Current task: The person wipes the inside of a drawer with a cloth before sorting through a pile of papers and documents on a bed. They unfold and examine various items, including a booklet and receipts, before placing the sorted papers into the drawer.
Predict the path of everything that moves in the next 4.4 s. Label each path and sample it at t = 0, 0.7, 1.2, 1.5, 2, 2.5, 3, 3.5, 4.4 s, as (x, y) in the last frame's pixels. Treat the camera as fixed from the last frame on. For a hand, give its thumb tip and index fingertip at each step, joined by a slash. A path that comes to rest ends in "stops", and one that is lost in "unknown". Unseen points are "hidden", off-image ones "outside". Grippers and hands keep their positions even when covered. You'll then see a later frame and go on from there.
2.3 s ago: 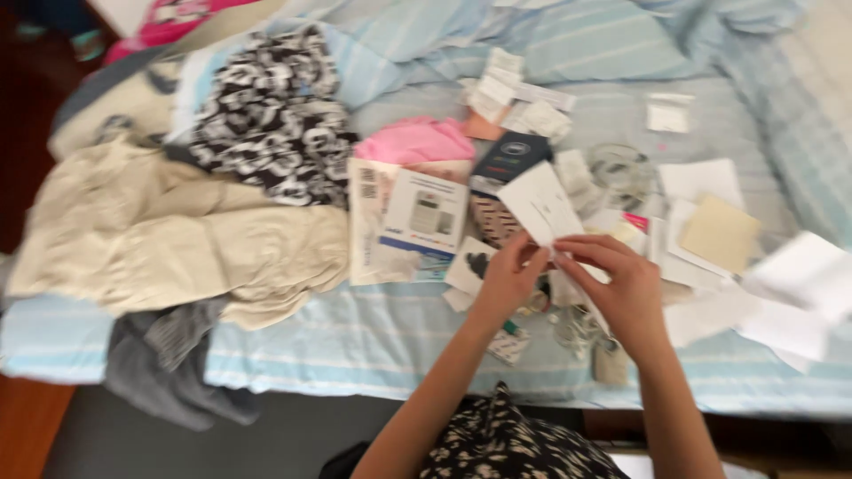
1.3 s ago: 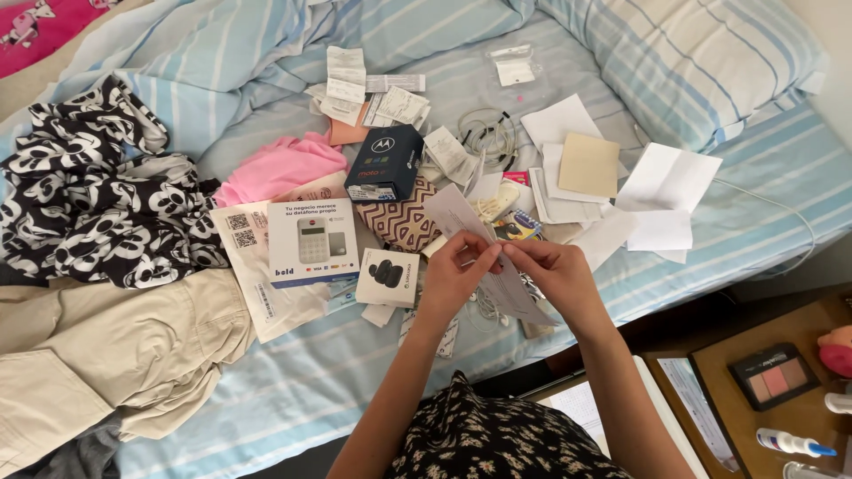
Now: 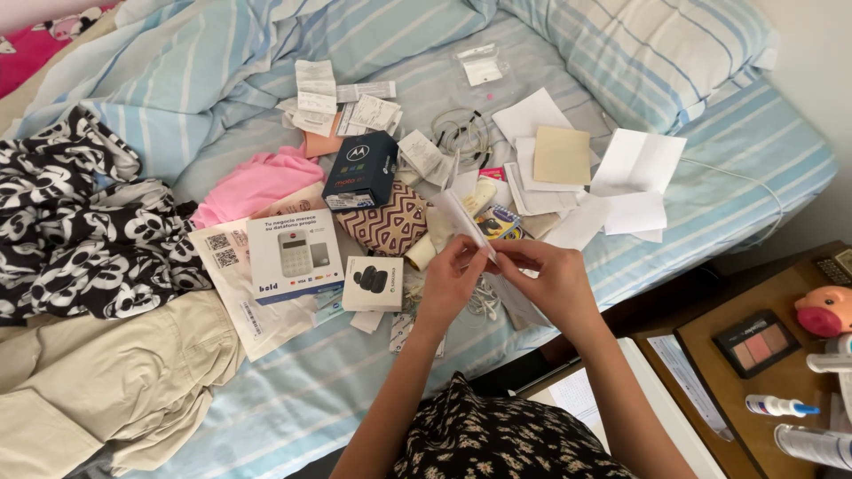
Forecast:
certificate with yellow dog logo: (482, 246) (577, 262) (579, 323) (589, 296) (627, 309) (634, 316) (632, 319) (554, 312) (509, 256)
left hand: (485, 252)/(489, 249) (489, 272)/(489, 269) (535, 277)/(529, 267) (526, 265)/(532, 271) (551, 277)/(555, 286) (555, 286)/(558, 291) (555, 286)/(560, 290) (493, 265)/(511, 265) (462, 239)/(476, 225)
right hand: (501, 261)/(496, 241) (668, 278)/(690, 260) (678, 310)/(686, 288) (691, 305)/(725, 286) (693, 326)/(685, 323) (703, 333)/(700, 330) (704, 339)/(698, 335) (644, 308)/(626, 294) (642, 228)/(674, 223)

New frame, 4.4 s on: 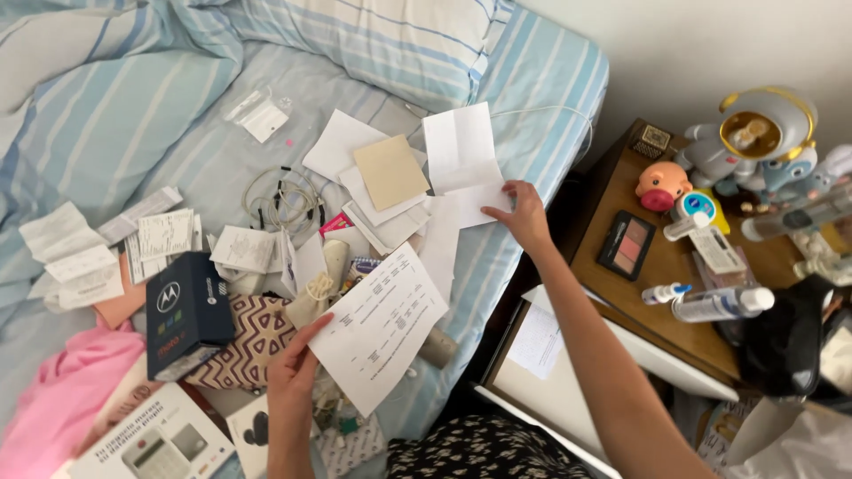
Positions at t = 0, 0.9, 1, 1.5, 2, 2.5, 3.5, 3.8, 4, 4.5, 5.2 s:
certificate with yellow dog logo: (379, 326) (424, 329) (427, 327) (408, 338) hidden hidden hidden hidden hidden (403, 426) (391, 426)
printed form with blue logo: (461, 146) (461, 146) (477, 165) (415, 236) (375, 283) (393, 335) (417, 310) (425, 311) (426, 313) (444, 294) (438, 303)
small handwritten prescription note: (479, 204) (531, 179) stops
left hand: (321, 344)/(327, 318) (369, 356)/(370, 322) (376, 354)/(373, 321) (353, 338)/(373, 317) (372, 331)/(390, 336) (399, 357)/(386, 325) (343, 358)/(349, 351) (352, 374)/(356, 369) (355, 381)/(357, 371) (349, 373)/(352, 364) (329, 364)/(354, 366)
right hand: (485, 209)/(507, 188) (498, 224)/(488, 195) (502, 209)/(492, 188) (480, 274)/(460, 257) (393, 385)/(369, 315) (408, 355)/(380, 326) (493, 234)/(494, 224) (500, 232)/(497, 220) (502, 233)/(493, 223) (497, 237)/(486, 227) (501, 256)/(484, 249)

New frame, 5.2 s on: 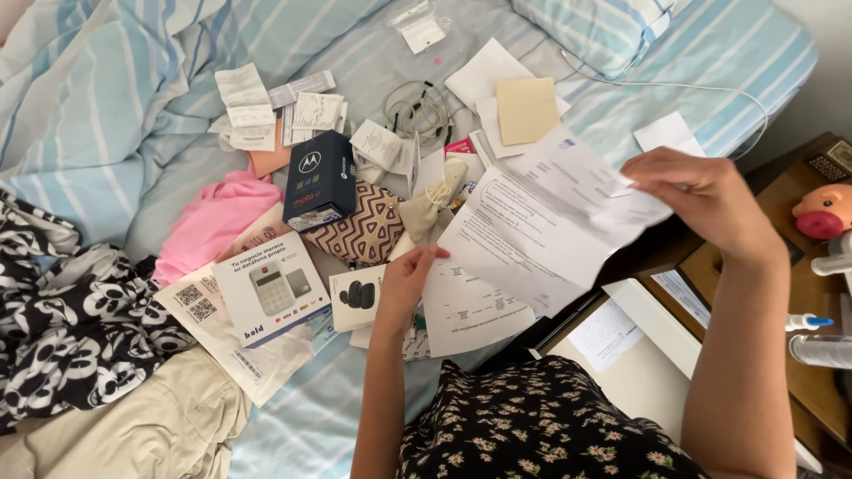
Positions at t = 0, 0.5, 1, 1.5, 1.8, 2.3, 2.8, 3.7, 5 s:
certificate with yellow dog logo: (469, 317) (446, 333) hidden hidden hidden hidden hidden hidden hidden
printed form with blue logo: (549, 224) (521, 263) (509, 260) (520, 261) (513, 261) (531, 265) (557, 226) (520, 233) (495, 196)
small handwritten prescription note: (668, 136) (668, 136) (668, 136) (668, 136) (668, 136) (668, 136) (668, 136) (646, 142) (536, 205)
left hand: (433, 246)/(449, 258) (451, 266)/(452, 248) (464, 302)/(449, 247) (462, 254)/(464, 223) (450, 253)/(470, 226) (500, 239)/(509, 206) (520, 232)/(507, 198) (498, 234)/(499, 217) (505, 239)/(506, 253)
right hand: (636, 188)/(621, 177) (567, 204)/(557, 193) (565, 218)/(557, 207) (532, 245)/(540, 186) (539, 244)/(539, 233) (539, 247)/(544, 234) (578, 211)/(609, 191) (651, 188)/(657, 185) (524, 247)/(543, 205)

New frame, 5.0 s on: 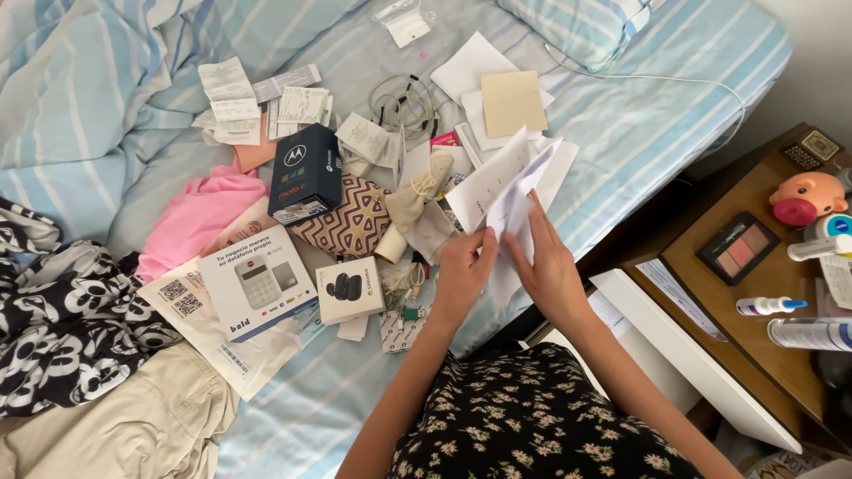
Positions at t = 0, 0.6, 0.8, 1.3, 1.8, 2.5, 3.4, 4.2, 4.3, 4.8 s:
printed form with blue logo: (482, 189) (460, 188) (445, 160) (435, 166) (449, 185) (449, 229) (442, 246) (502, 298) (505, 301) (513, 314)
small handwritten prescription note: (522, 197) (516, 209) (519, 224) (516, 231) (494, 238) (627, 134) stops
creased white text document: (559, 166) (559, 166) (559, 166) (559, 166) (559, 166) (559, 166) (559, 166) (486, 198) (486, 200) (487, 209)
left hand: (492, 231)/(493, 246) (473, 227)/(475, 230) (442, 219)/(449, 224) (432, 221)/(440, 221) (456, 230)/(456, 229) (435, 233)/(433, 211) (432, 246)/(427, 215) (465, 240)/(466, 250) (466, 242)/(467, 258) (478, 275)/(471, 242)
right hand: (510, 240)/(529, 197) (533, 215)/(541, 229) (576, 204)/(570, 219) (579, 203)/(574, 212) (509, 243)/(504, 229) (633, 164)/(656, 155) (541, 200)/(553, 187) (476, 259)/(473, 244) (485, 257)/(481, 242) (491, 261)/(480, 248)

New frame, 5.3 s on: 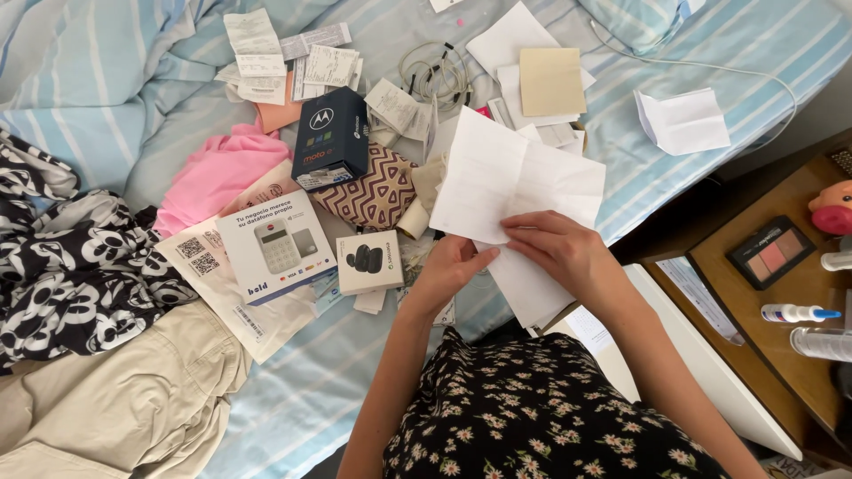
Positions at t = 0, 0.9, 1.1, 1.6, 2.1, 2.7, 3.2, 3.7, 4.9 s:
creased white text document: (513, 184) (508, 190) (507, 190) (504, 189) (508, 209) (531, 233) (505, 244) (497, 255) (440, 229)
left hand: (494, 251)/(497, 233) (494, 234)/(497, 235) (499, 239)/(501, 236) (503, 238)/(496, 242) (442, 216)/(446, 232) (427, 210)/(433, 211) (450, 204)/(428, 170) (448, 196)/(449, 163) (403, 233)/(400, 224)
right hand: (516, 246)/(510, 229) (496, 236)/(504, 191) (473, 233)/(481, 178) (497, 217)/(500, 205) (596, 164)/(602, 149) (588, 192)/(619, 137) (519, 214)/(528, 201) (511, 220)/(524, 217) (504, 150)/(504, 128)

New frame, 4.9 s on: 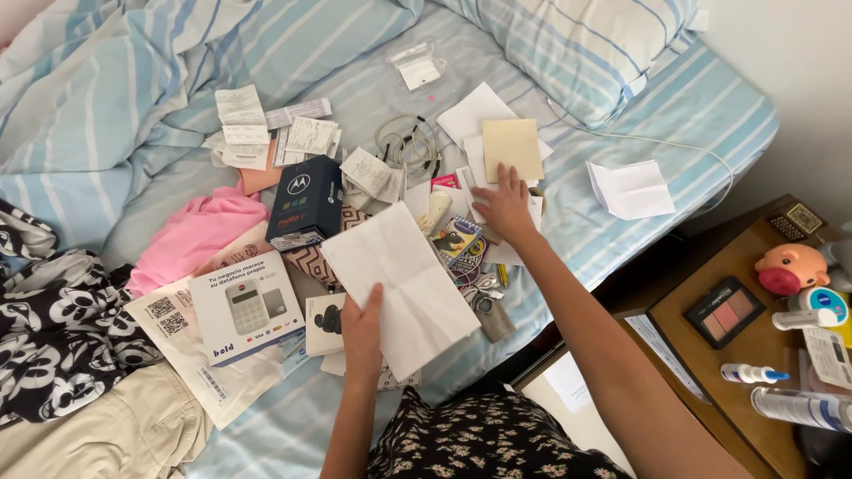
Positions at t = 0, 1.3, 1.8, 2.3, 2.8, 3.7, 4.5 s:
creased white text document: (401, 289) (410, 303) (472, 346) (470, 357) (460, 369) (452, 375) (474, 293)
folded white sheet: (475, 160) (538, 161) (476, 278) (466, 291) (476, 275) (489, 278) (505, 246)
left hand: (376, 287)/(374, 277) (388, 296)/(384, 270) (431, 294)/(430, 275) (433, 292)/(436, 283) (427, 289)/(431, 279) (433, 299)/(429, 286) (496, 314)/(477, 261)
right hand: (476, 204)/(475, 184) (583, 158)/(581, 154) (540, 254)/(528, 250) (517, 276)/(512, 261) (532, 282)/(525, 280) (529, 267)/(515, 268) (502, 270)/(510, 249)

